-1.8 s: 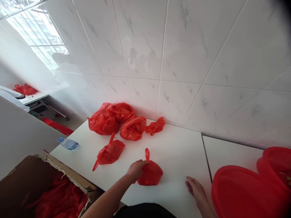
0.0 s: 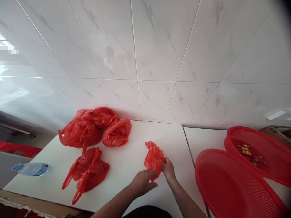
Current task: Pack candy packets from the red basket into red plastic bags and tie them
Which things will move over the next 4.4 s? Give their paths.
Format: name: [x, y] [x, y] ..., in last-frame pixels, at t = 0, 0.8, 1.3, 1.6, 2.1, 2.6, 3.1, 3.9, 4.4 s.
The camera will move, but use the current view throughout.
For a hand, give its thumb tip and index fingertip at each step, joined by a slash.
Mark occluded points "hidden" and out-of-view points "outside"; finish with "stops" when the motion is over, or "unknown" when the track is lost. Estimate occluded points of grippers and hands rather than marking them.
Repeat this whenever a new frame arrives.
red plastic bag: [154, 159] [156, 173] [156, 166] [164, 141] [160, 168] [156, 163] [161, 168] [162, 167] [161, 172]
left hand: [155, 186]/[157, 177] [150, 165]/[152, 166] [141, 162]/[141, 160] [138, 148]/[139, 145] [137, 158]/[140, 160] [130, 157]/[132, 157] [140, 164]/[138, 166] [141, 157]/[144, 159] [153, 172]/[154, 173]
right hand: [160, 161]/[159, 160] [162, 174]/[161, 172] [173, 167]/[172, 169] unknown

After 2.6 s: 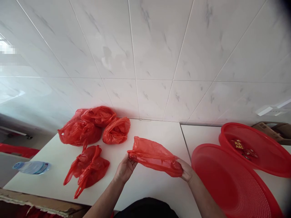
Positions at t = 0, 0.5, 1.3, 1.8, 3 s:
red plastic bag: [155, 157] [159, 162] [160, 161] [160, 166] [159, 162]
left hand: [129, 153]/[131, 153] [139, 159]/[138, 161] [141, 153]/[143, 155] [152, 166]/[153, 166] [145, 154]/[145, 147]
right hand: [173, 160]/[171, 157] [177, 156]/[173, 154] [163, 168]/[165, 173] [166, 175]/[164, 172] [177, 164]/[177, 168]

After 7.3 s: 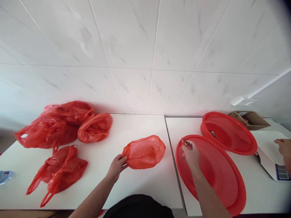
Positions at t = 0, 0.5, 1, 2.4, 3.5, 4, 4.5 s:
red plastic bag: [144, 153] [144, 154] [142, 155] [135, 169] [137, 170] [137, 169] [137, 167]
handful of candy packets: hidden [145, 153] [138, 154] hidden hidden hidden hidden
left hand: [128, 157]/[126, 157] [129, 157]/[126, 158] [128, 158]/[126, 158] [128, 153]/[128, 151] [131, 156]/[132, 157] [129, 159]/[129, 160] [124, 174]/[126, 167]

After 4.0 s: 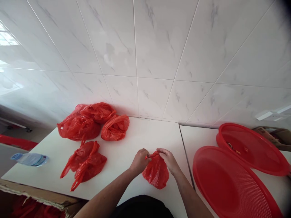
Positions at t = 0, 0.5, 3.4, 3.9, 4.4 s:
red plastic bag: [156, 170] [154, 169] [87, 153] stops
bundle of red plastic bags: [115, 128] [115, 128] hidden [134, 132] [128, 128]
left hand: [149, 159]/[149, 160] [143, 174]/[144, 168] unknown
right hand: [161, 154]/[157, 150] [167, 158]/[168, 153] unknown

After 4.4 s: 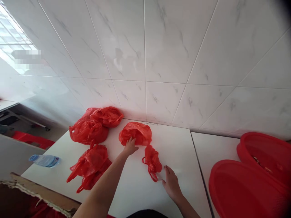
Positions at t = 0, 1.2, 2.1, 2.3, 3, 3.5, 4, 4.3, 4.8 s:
red plastic bag: [153, 161] [176, 168] [165, 168] [163, 166] [158, 182] [164, 169] [163, 174] [165, 177] [166, 169]
small crumpled red plastic bag: hidden [151, 144] [159, 136] stops
left hand: [138, 147]/[138, 141] [146, 149]/[142, 144] [142, 163]/[143, 162] [139, 161]/[140, 158] [151, 167]/[151, 161] [135, 155]/[138, 151] [139, 158]/[138, 157] [141, 162]/[141, 162] [148, 163]/[148, 165]
right hand: [165, 179]/[163, 167] [187, 169]/[180, 169] [184, 179]/[185, 177] [187, 181]/[187, 180] [166, 184]/[168, 174] [191, 181]/[189, 174] [187, 184]/[185, 180] [189, 178]/[186, 175] [185, 173]/[185, 168]

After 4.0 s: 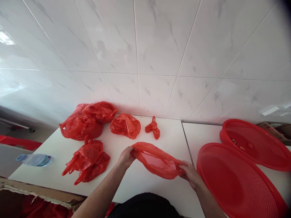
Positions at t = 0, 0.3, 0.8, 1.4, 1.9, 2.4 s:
left hand: [135, 148]/[134, 148] [137, 152]/[137, 152] [144, 152]/[144, 154] [143, 152]/[142, 154] [144, 154]/[141, 154] [144, 157]/[141, 156]
right hand: [178, 165]/[176, 163] [179, 160]/[177, 159] [177, 157]/[177, 153] [168, 171]/[165, 167] [195, 179]/[189, 181] [189, 167]/[187, 171]

